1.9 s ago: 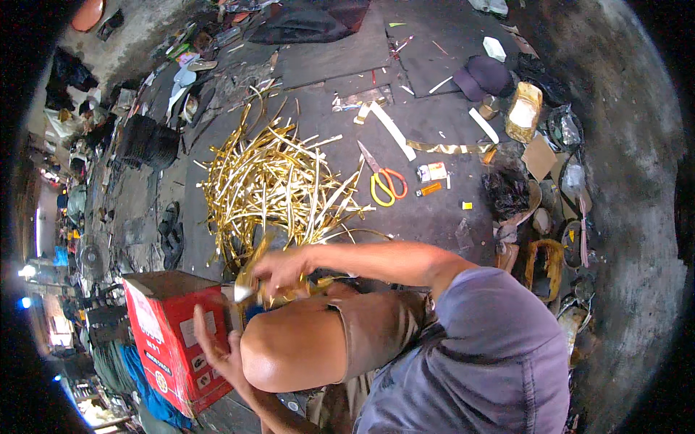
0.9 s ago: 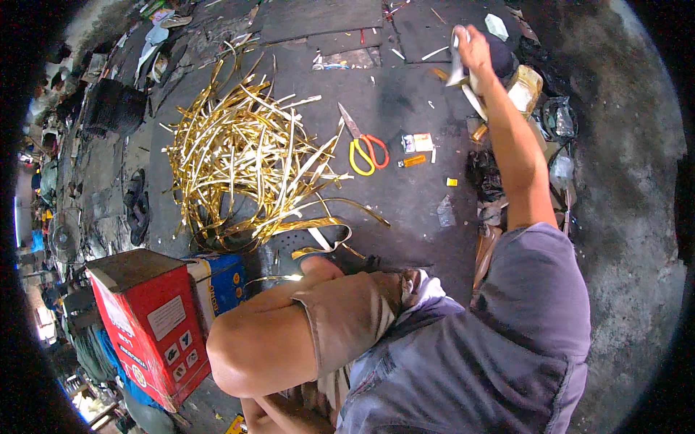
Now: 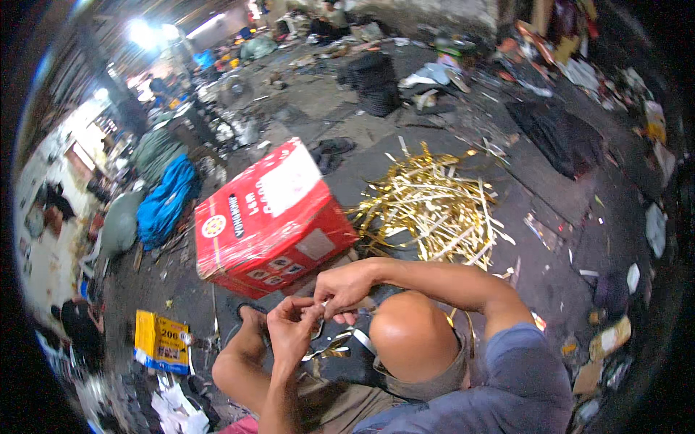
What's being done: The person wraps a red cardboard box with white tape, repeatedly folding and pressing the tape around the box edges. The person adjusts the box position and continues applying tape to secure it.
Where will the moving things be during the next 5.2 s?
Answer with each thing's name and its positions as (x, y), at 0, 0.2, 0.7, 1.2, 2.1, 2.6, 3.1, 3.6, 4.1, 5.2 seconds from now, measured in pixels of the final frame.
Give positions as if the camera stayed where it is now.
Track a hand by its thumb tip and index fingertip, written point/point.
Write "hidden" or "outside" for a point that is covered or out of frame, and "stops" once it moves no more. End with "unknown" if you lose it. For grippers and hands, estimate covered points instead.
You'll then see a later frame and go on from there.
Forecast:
gold strip with white backing: (323, 308) (273, 288) (220, 224) (228, 225) (229, 223) (232, 223) (238, 218) (240, 221) (247, 221) (342, 203)
left hand: (320, 306)/(316, 303) (258, 287)/(258, 291) (161, 257)/(159, 257) (306, 186)/(302, 174) (309, 184)/(307, 183) (307, 182)/(306, 184) (317, 171)/(317, 172) stops
right hand: (322, 318)/(334, 319) (297, 292)/(313, 294) (305, 179)/(316, 184) (310, 180)/(311, 167) (320, 179)/(320, 171) (318, 167)/(327, 164) (331, 162)/(339, 170) (315, 151)/(330, 157) (336, 177)/(341, 186) (390, 251)/(395, 253)

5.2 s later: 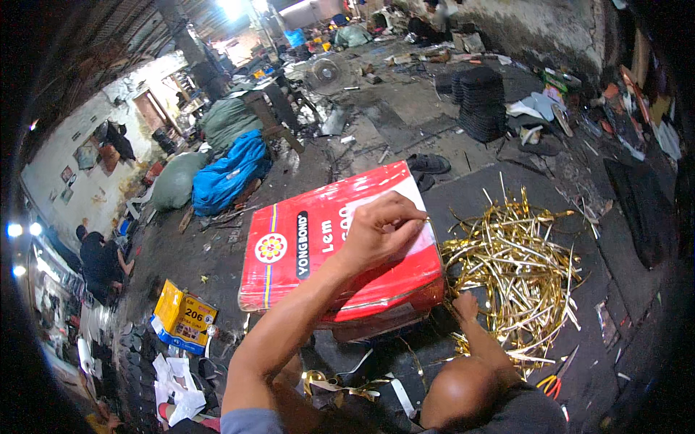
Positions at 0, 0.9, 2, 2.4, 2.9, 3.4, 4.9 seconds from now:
gold strip with white backing: (437, 252) (469, 272) hidden hidden hidden hidden hidden
gold strip with white backing: (337, 385) (337, 385) (411, 368) (362, 388) (409, 370) (428, 382) (323, 254)
left hand: (418, 220)/(423, 216) (426, 243)/(437, 218) (410, 375)/(409, 366) (375, 400)/(367, 382) (386, 404)/(382, 388) (369, 418)/(353, 411) (235, 285)/(233, 285)
right hand: (459, 297)/(462, 299) (489, 293)/(493, 294) (478, 377)/(479, 346) (387, 388)/(382, 377) (440, 340)/(449, 330) (488, 336)/(498, 330) (421, 219)/(427, 218)

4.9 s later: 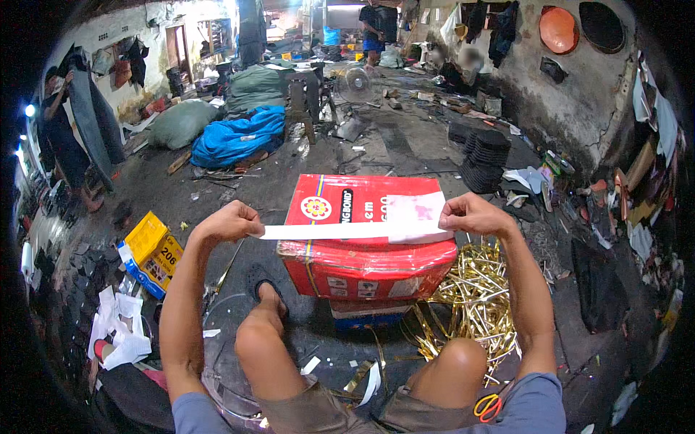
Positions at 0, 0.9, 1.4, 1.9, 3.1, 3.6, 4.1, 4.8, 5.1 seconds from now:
gold strip with white backing: (353, 230) (343, 228) (343, 227) (336, 226) (338, 232) (349, 229) (348, 232) (352, 241) (365, 241)
left hand: (262, 233)/(256, 234) (420, 232)/(418, 227) (421, 231)/(420, 227) (424, 228)/(420, 227) (444, 228)/(440, 228) (451, 223)/(446, 224) stops
right hand: (441, 224)/(442, 226) (429, 234)/(434, 231) (434, 231)/(436, 226) (437, 227)/(442, 223) (451, 220)/(453, 233) (468, 215)/(458, 228) (455, 207)/(456, 216) (447, 239)/(442, 247) (442, 249)/(439, 255)

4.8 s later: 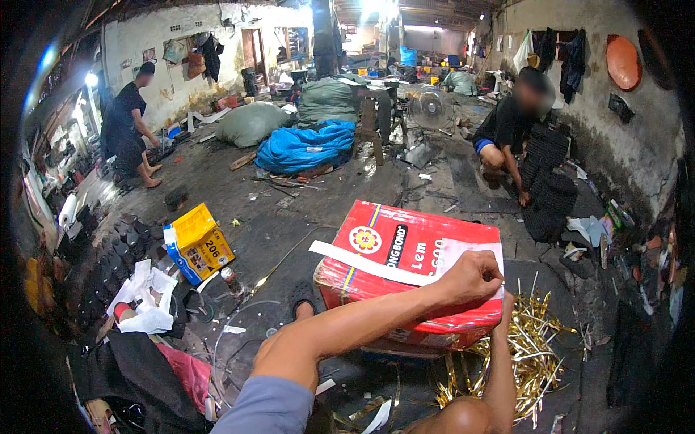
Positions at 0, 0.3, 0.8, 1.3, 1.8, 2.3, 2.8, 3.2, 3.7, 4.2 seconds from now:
gold strip with white backing: (396, 275) (409, 277) (486, 283) (484, 316) (502, 321) (471, 357) hidden hidden hidden hidden
gold strip with white backing: (379, 416) (379, 416) (379, 416) (379, 416) (379, 416) (379, 416) (376, 412) (412, 410) (532, 304) (420, 318)
left hand: (497, 279)/(495, 280) (496, 280)/(495, 281) (491, 278)/(488, 280) (496, 277)/(495, 279) (492, 289)/(495, 289) (495, 306)/(503, 290) (374, 415)/(379, 400) (417, 416)/(419, 403) (372, 409)/(379, 399) (380, 305)/(375, 305)
right hand: (495, 287)/(488, 294) (487, 298)/(483, 303) (464, 330)/(466, 334) (469, 352)/(468, 356) (476, 358)/(475, 363) (472, 362)/(472, 366) (591, 363)/(591, 364) (455, 408)/(463, 375) (550, 318)/(543, 335) (478, 334)/(484, 323)

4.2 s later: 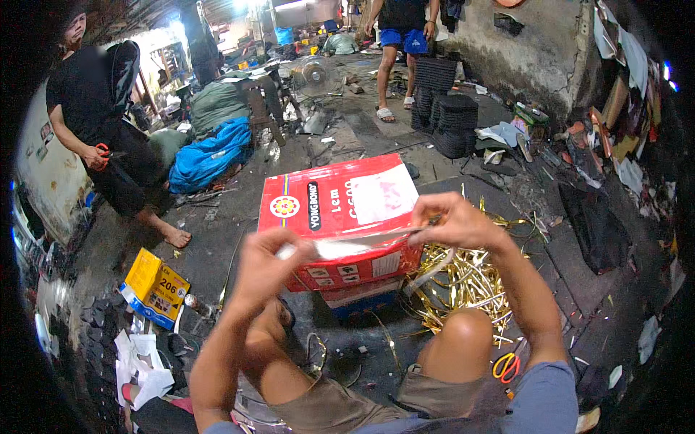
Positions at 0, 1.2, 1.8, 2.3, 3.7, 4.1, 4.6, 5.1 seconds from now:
gold strip with white backing: (353, 243) (318, 214) (316, 209) (315, 212) (325, 214) (319, 224) (416, 227) (410, 234)
left hand: (319, 250)/(316, 253) (401, 204)/(399, 199) (405, 203)/(405, 199) (401, 201)/(400, 201) (413, 195)/(410, 197) (409, 195)/(406, 198) (414, 195)/(414, 194) (407, 196)/(408, 195)
right hand: (414, 240)/(417, 231) (413, 202)/(413, 192) (418, 204)/(420, 197) (415, 198)/(416, 193) (413, 177)/(421, 185) (410, 213)/(410, 220) (407, 277)/(413, 283) (412, 277)/(417, 280)

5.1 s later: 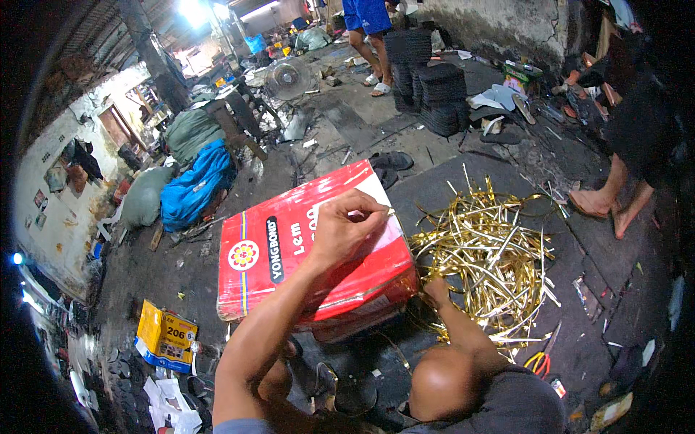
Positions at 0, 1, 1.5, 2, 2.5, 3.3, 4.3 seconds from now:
gold strip with white backing: (406, 245) (413, 254) (419, 272) (436, 273) (478, 303) (392, 300) (344, 348)
left hand: (384, 215)/(385, 212) (381, 223)/(389, 214) (378, 231)/(389, 218) (386, 234)/(394, 211) (412, 377)/(411, 397) (258, 381)/(264, 385) (308, 329)/(294, 315)
right hand: (422, 282)/(428, 284) (437, 289)/(442, 286) (448, 290)/(451, 286) (454, 283)/(456, 281) (528, 122)/(532, 133) (504, 189)/(510, 200) (382, 365)/(362, 360)

